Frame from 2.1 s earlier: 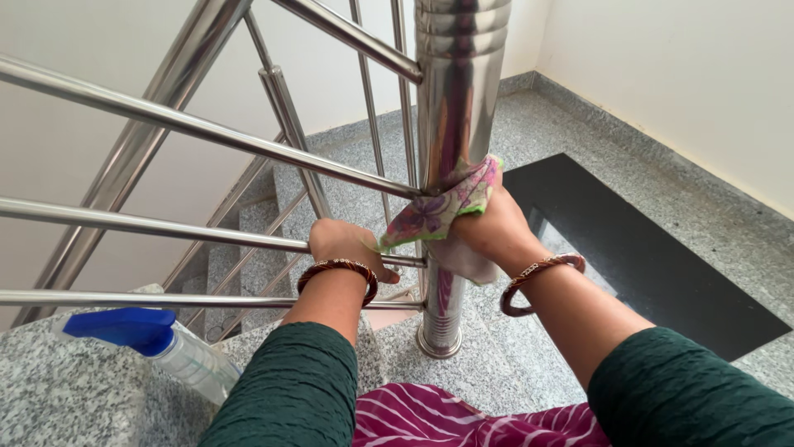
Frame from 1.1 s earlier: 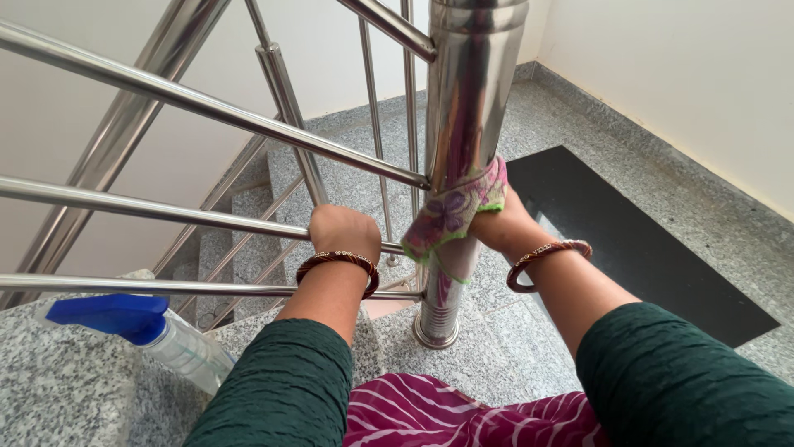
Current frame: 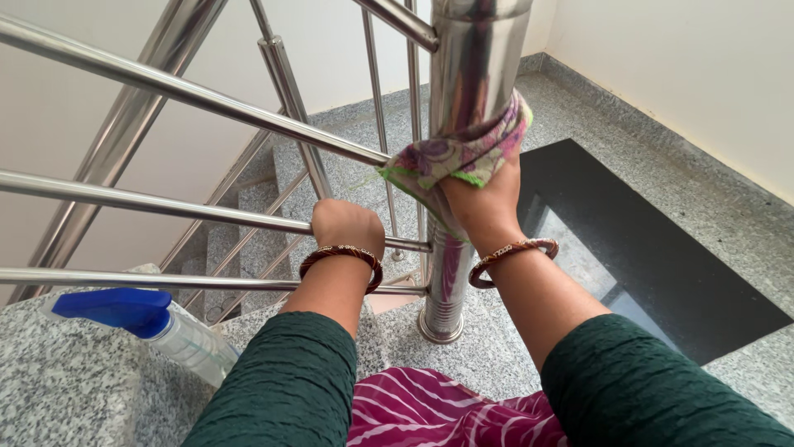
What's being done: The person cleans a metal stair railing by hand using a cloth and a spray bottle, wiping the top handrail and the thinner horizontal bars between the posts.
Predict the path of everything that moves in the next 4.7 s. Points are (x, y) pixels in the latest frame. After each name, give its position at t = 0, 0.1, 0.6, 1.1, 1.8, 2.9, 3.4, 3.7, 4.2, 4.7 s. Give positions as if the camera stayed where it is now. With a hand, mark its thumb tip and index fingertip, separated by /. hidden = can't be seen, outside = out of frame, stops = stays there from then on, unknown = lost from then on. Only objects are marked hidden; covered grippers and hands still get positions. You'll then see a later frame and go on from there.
purple floral cloth with green edging: (459, 158) (455, 166) (455, 222) (454, 182) (449, 175) (469, 146) (461, 165) (476, 96) (472, 145) (475, 150)
left hand: (363, 236)/(356, 241) (361, 236)/(352, 241) (363, 233)/(356, 238) (365, 240)/(351, 243) (375, 222)/(357, 200) (381, 241)/(368, 223) (379, 238)/(367, 226) (377, 241)/(366, 231) (448, 247)/(411, 201) (443, 210)/(427, 210)
right hand: (426, 157)/(476, 115) (429, 165)/(481, 128) (448, 219)/(458, 181) (445, 193)/(460, 160) (428, 174)/(460, 139) (413, 145)/(482, 106) (421, 161)/(456, 144) (433, 98)/(495, 65) (427, 169)/(465, 133) (427, 166)/(443, 149)

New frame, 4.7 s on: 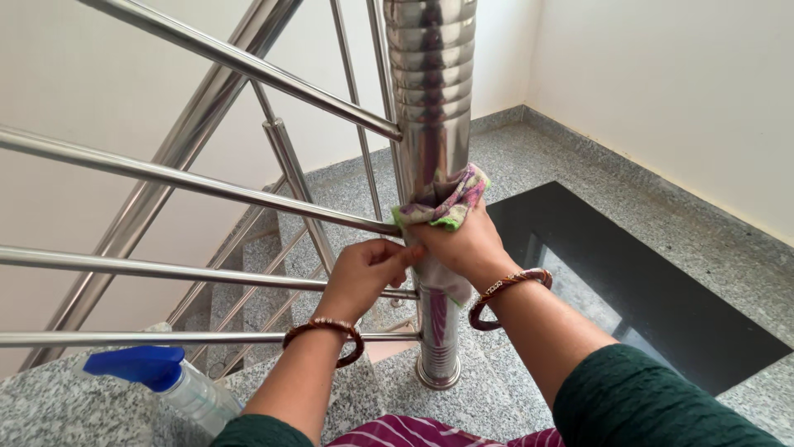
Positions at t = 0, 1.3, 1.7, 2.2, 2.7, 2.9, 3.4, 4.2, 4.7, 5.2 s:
purple floral cloth with green edging: (443, 209) (439, 155) (436, 172) (438, 173) (437, 180) (436, 184) (437, 182) (436, 179) (448, 177) (445, 180)
left hand: (420, 259)/(409, 259) (396, 139)/(414, 128) (395, 157)/(404, 143) (428, 172)/(391, 138) (426, 169)/(390, 140) (429, 177)/(388, 143) (432, 175)/(390, 141) (435, 180)/(390, 146) stops
right hand: (403, 224)/(417, 208) (488, 132)/(449, 151) (480, 146)/(446, 160) (479, 133)/(437, 151) (465, 144)/(432, 147) (461, 159)/(425, 176) (457, 155)/(428, 162) (484, 158)/(448, 179) (509, 102)/(481, 159) (485, 122)/(441, 139)

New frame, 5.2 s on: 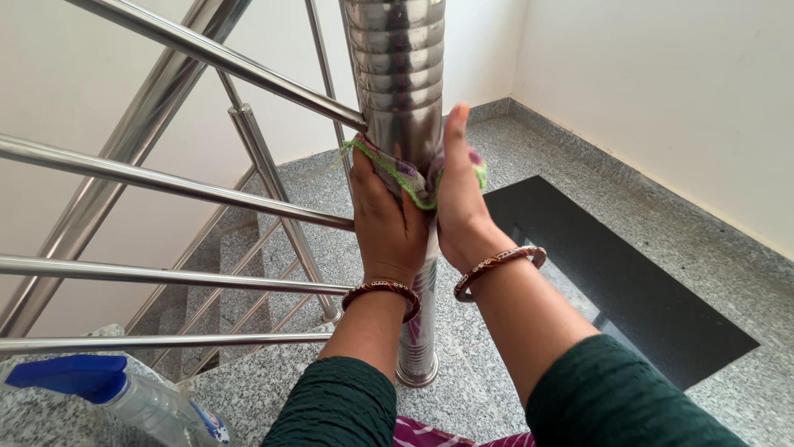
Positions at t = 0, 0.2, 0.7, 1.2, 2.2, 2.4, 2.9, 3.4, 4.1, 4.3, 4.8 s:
purple floral cloth with green edging: (417, 178) (415, 174) (407, 177) (418, 180) (426, 151) (416, 157) (421, 164) (412, 170) (396, 148) (399, 173) (399, 174)
left hand: (404, 180)/(355, 139) (406, 178)/(355, 139) (413, 181)/(356, 141) (411, 181)/(357, 139) (353, 141)/(333, 74) (332, 96)/(326, 103) (351, 103)/(318, 111) (359, 113)/(301, 133) (301, 99)/(303, 108) (316, 173)/(303, 133) (295, 103)/(312, 113)
right hand: (457, 116)/(415, 133) (470, 103)/(424, 105) (452, 168)/(414, 188) (463, 122)/(423, 144) (363, 130)/(375, 137) (363, 151)/(384, 143) (371, 155)/(391, 155) (362, 165)/(377, 163) (373, 190)/(447, 71) (371, 202)/(444, 137) (371, 188)/(392, 149)

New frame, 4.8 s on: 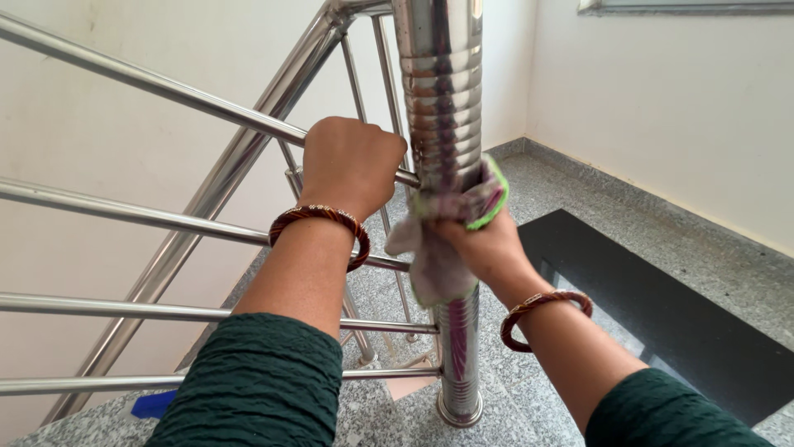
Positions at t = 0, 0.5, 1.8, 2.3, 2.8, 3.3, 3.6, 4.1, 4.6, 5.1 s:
purple floral cloth with green edging: (449, 217) (452, 243) (453, 191) (455, 206) (446, 171) (439, 101) (443, 145) (450, 195) (461, 246) (445, 204)
left hand: (366, 167)/(378, 173) (371, 165)/(380, 172) (370, 167)/(376, 176) (367, 169)/(370, 182) (375, 157)/(377, 165) (375, 153)/(376, 163) (380, 151)/(375, 163) (377, 161)/(379, 172) (370, 170)/(371, 186) (381, 178)/(375, 181)
right hand: (427, 231)/(440, 197) (430, 257)/(439, 226) (437, 206)/(445, 175) (452, 209)/(450, 209) (433, 184)/(420, 176) (417, 109)/(425, 79) (420, 155)/(429, 113) (431, 204)/(448, 163) (447, 249)/(445, 229) (436, 189)/(441, 152)

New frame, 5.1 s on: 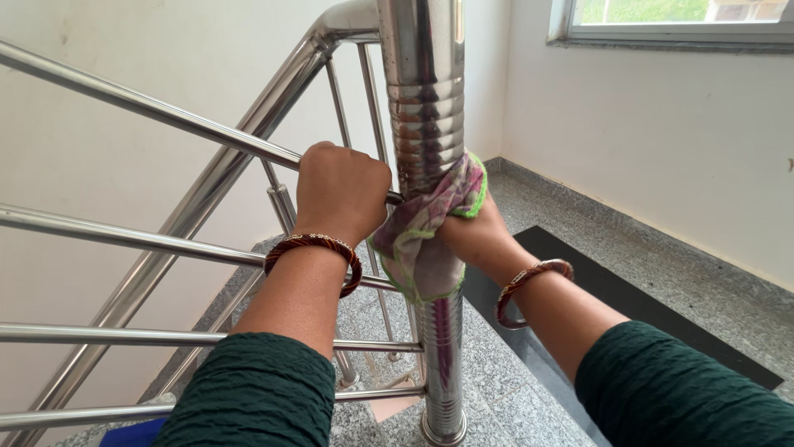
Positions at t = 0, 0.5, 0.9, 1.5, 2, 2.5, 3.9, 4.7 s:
purple floral cloth with green edging: (428, 223) (435, 245) (431, 229) (442, 297) (433, 222) (433, 238) (432, 199) (221, 186)
left hand: (366, 198)/(360, 201) (360, 197)/(356, 206) (354, 190)/(355, 203) (359, 193)/(357, 205) (364, 199)/(357, 206) (360, 197)/(356, 208) (368, 188)/(368, 190) outside
right hand: (420, 209)/(424, 173) (421, 242)/(441, 187) (419, 217)/(437, 189) (433, 290)/(433, 273) (424, 195)/(426, 171) (419, 222)/(435, 201) (397, 206)/(421, 151) (199, 182)/(227, 150)

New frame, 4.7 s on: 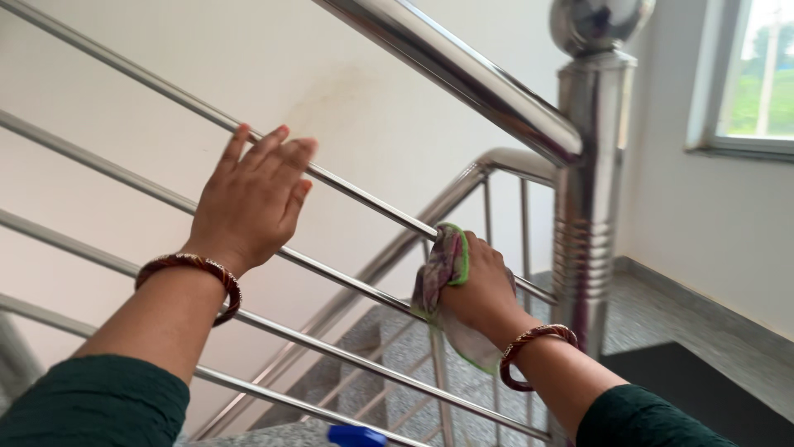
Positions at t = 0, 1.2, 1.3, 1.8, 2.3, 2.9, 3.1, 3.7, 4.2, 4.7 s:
purple floral cloth with green edging: (442, 273) (346, 215) (339, 212) (270, 184) (366, 226) (279, 177) (273, 179) (349, 209) (410, 103) outside
left hand: (307, 174)/(306, 132) (265, 110)/(248, 148) (266, 108)/(249, 140) (290, 117)/(252, 142) (258, 108)/(252, 138) (261, 119)/(253, 134) (258, 120)/(249, 133) (256, 118)/(249, 139) (246, 108)/(248, 93) outside
right hand: (433, 270)/(446, 250) (355, 213)/(361, 211) (339, 205)/(349, 206) (254, 177)/(280, 163) (347, 217)/(370, 222) (261, 167)/(280, 169) (256, 167)/(270, 164) (334, 187)/(341, 196) (439, 59)/(409, 85) outside

